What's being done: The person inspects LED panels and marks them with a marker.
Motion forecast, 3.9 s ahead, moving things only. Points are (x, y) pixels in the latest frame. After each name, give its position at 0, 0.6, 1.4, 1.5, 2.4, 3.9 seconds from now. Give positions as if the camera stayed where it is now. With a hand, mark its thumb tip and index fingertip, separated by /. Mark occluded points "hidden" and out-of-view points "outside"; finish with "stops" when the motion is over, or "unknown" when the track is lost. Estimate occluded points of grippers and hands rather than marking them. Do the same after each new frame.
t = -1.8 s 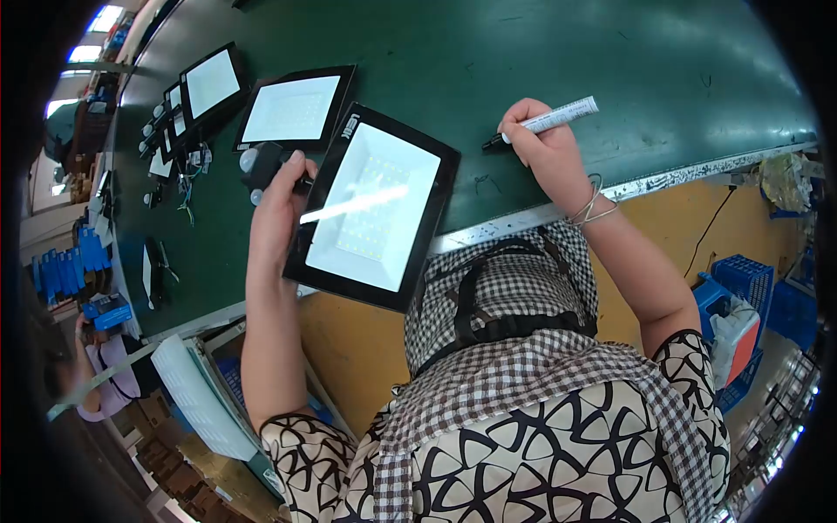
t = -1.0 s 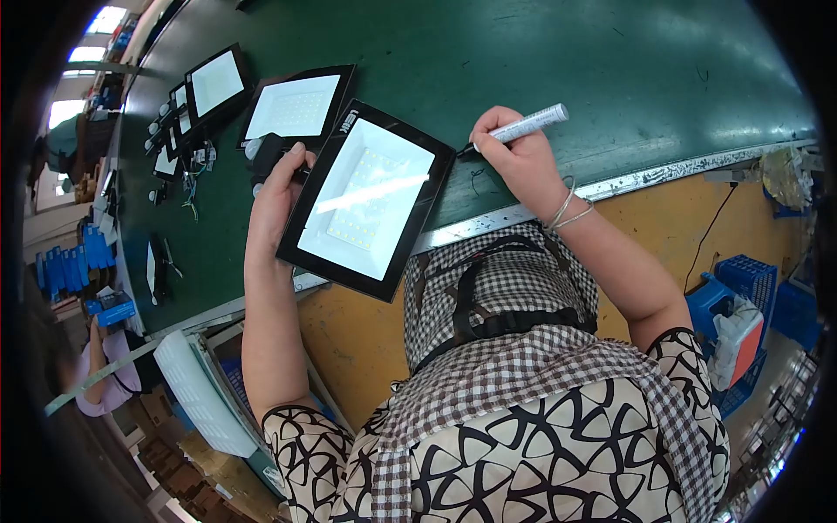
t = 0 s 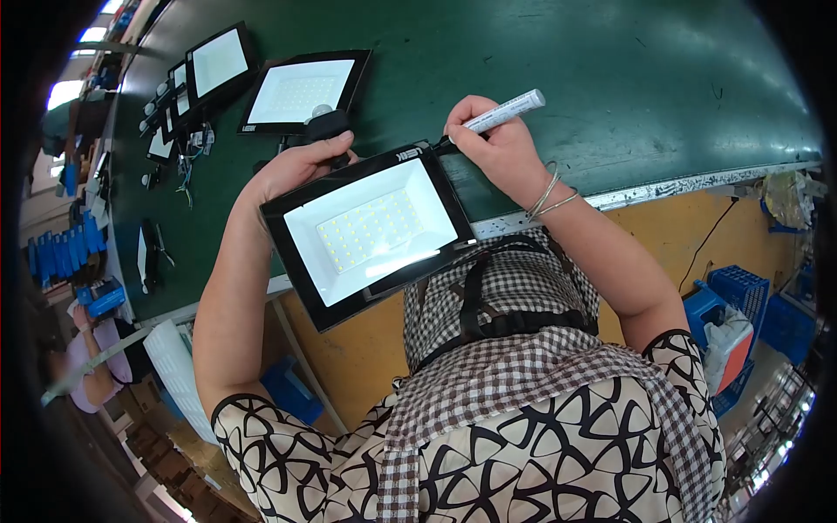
white marker with black tip: (494, 118) (483, 108) (494, 110) (493, 111) (485, 115) (607, 130)
black LED floodlight panel with sensor: (370, 231) (368, 226) (371, 228) (372, 228) (383, 225) (431, 185)
left hand: (349, 132)/(354, 159) (347, 129)/(349, 152) (351, 131)/(352, 154) (350, 128)/(352, 153) (362, 124)/(368, 157) (352, 115)/(380, 124)
right hand: (449, 133)/(454, 137) (441, 122)/(444, 127) (452, 127)/(454, 133) (452, 124)/(454, 130) (438, 123)/(441, 126) (593, 115)/(582, 115)

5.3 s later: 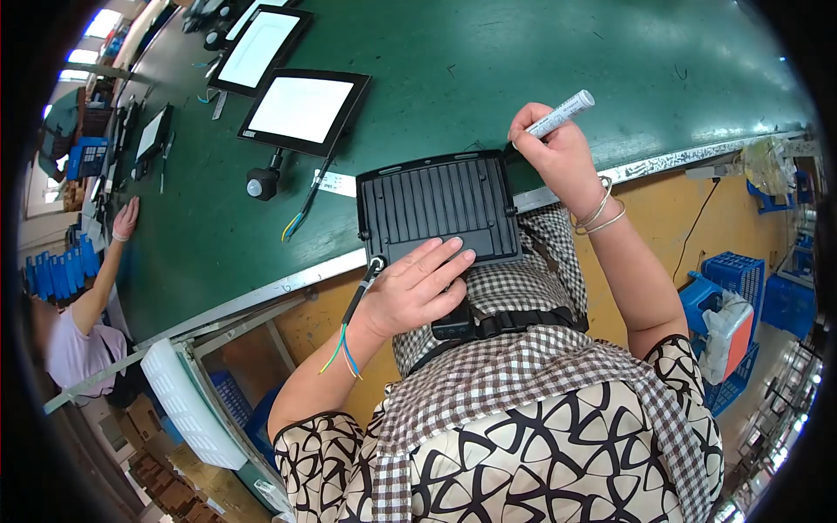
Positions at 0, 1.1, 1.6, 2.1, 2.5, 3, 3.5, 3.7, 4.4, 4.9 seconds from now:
white marker with black tip: (551, 122) (543, 114) (527, 109) (428, 127) (368, 129) (392, 120) (389, 187) (392, 184) (584, 120) (565, 131)
black LED floodlight panel with sensor: (437, 209) (437, 211) (435, 208) (428, 214) (421, 217) (417, 217) (418, 211) (417, 212) (158, 263) (136, 279)
left hand: (454, 286)/(452, 285) (453, 285)/(453, 284) (453, 283)/(453, 283) (450, 283)/(451, 283) (449, 285)/(447, 284) (448, 285)/(446, 285) (444, 288)/(446, 283) (446, 288)/(446, 283) (138, 299)/(144, 292) (272, 212)/(255, 196)
right hand: (518, 135)/(519, 140) (509, 131)/(511, 140) (502, 128)/(507, 135) (397, 154)/(402, 159) (347, 160)/(362, 164) (365, 155)/(371, 158) (368, 219)/(375, 217) (369, 208)/(374, 207) (566, 103)/(562, 114) (541, 121)/(540, 128)

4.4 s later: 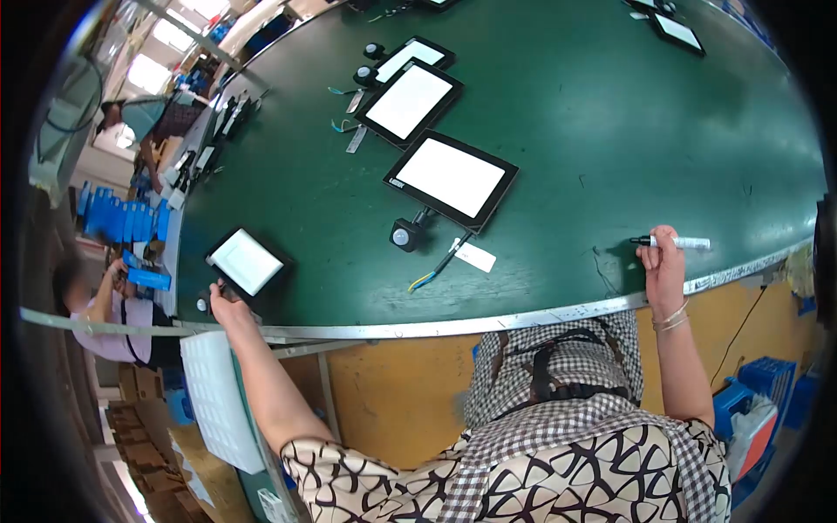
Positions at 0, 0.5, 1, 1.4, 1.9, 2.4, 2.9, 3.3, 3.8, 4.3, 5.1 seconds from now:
white marker with black tip: (671, 242) (656, 250) (648, 255) (646, 254) (612, 287) (604, 290) (603, 267) (599, 232) (602, 211) (599, 193) (597, 185)
black LED floodlight panel with sensor: (246, 261) (213, 265) stops
black LED floodlight panel with sensor: (451, 177) (451, 177) (434, 176) (442, 173) (509, 240) stops
left hand: (214, 285)/(223, 282) (411, 263)/(388, 241) (397, 204)/(374, 204) (388, 175)/(391, 176) (454, 214)/(464, 214) stops
right hand: (661, 226)/(656, 234) (641, 239)/(639, 244) (628, 245)/(628, 249) (627, 247)/(625, 250) (586, 291)/(587, 292) (577, 295)/(579, 298) (576, 271)/(577, 273) (575, 235)/(575, 239) (578, 210)/(577, 215) (574, 192)/(573, 198) (572, 185)/(571, 191)

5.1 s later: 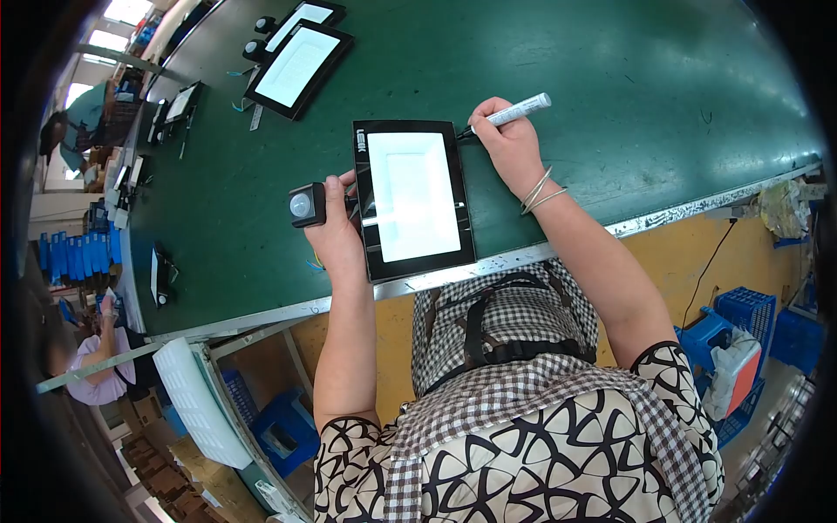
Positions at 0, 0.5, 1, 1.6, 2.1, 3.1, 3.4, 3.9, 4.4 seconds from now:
white marker with black tip: (506, 115) (498, 110) (529, 137) (499, 203) (510, 202) (477, 172) (463, 163) (448, 154) (424, 126)
black LED floodlight panel with sensor: (413, 196) (413, 196) (383, 219) (361, 246) stops
left hand: (330, 177)/(349, 177) (331, 177)/(343, 183) (321, 167)/(327, 177) stops
right hand: (475, 119)/(475, 126) (468, 114)/(470, 122) (494, 142)/(496, 150) (464, 221)/(469, 225) (475, 215)/(478, 219) (442, 189)/(447, 192) (431, 179)/(435, 183) (417, 172)/(421, 175) (396, 146)/(400, 150)

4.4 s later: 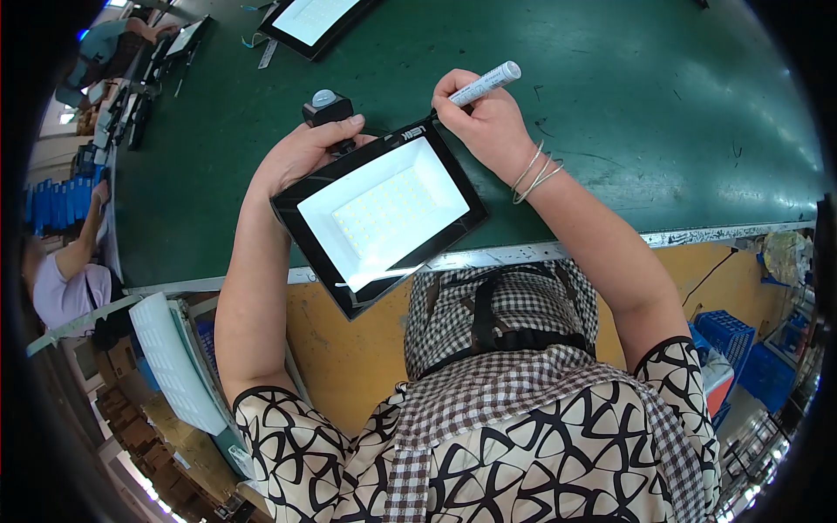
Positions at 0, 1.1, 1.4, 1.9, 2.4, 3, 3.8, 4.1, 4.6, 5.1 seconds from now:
white marker with black tip: (476, 89) (493, 106) (513, 104) (503, 111) (531, 110) (467, 169) (457, 178) (464, 178) (483, 170) (442, 217)
black LED floodlight panel with sensor: (382, 213) (387, 218) (412, 222) (432, 224) (437, 225) (457, 223) (459, 224) (458, 224) (458, 224) (463, 208)
left hand: (362, 115)/(357, 129) (365, 122)/(360, 133) (379, 131)/(377, 141) (392, 133)/(400, 153) (394, 138)/(402, 155) (414, 137)/(414, 152) (416, 139)/(417, 155) (415, 139)/(420, 155) (409, 141)/(418, 151) (351, 136)/(400, 138)
right hand: (440, 104)/(443, 109) (457, 115)/(458, 119) (462, 112)/(465, 119) (457, 119)/(460, 122) (486, 106)/(487, 111) (418, 181)/(423, 183) (409, 190)/(413, 191) (414, 186)/(419, 189) (429, 179)/(433, 182) (398, 226)/(404, 225)

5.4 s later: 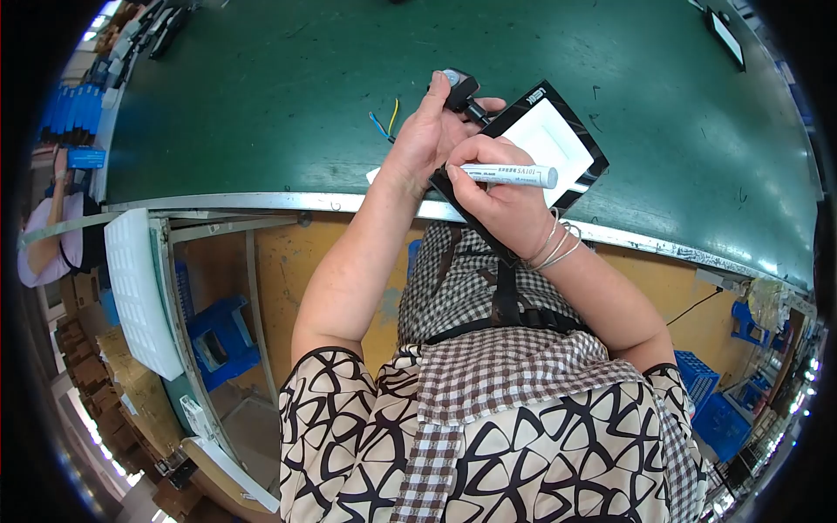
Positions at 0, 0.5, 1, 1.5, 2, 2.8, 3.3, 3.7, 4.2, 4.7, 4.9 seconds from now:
white marker with black tip: (494, 174) (504, 173) (501, 173) (493, 161) (595, 209) (618, 232) (621, 238) (614, 233) (613, 229) (624, 229) (615, 232)
black LED floodlight panel with sensor: (521, 169) (520, 168) (519, 169) (520, 171) (493, 126) (499, 163) (515, 153) stops
left hand: (432, 72)/(480, 91) (435, 72)/(478, 90) (436, 72)/(477, 90) (437, 70)/(478, 91) (395, 69)/(409, 68) (470, 252)/(447, 232) (487, 244)/(467, 225) unknown
right hand: (454, 170)/(462, 170) (460, 169)/(463, 169) (455, 174)/(457, 172) (449, 170)/(452, 171) (554, 195)/(556, 196) (592, 218)/(594, 215) (590, 227)/(592, 226) (582, 224)/(584, 224) (582, 220)/(584, 222) (593, 216)/(596, 219) (582, 221)/(587, 222)

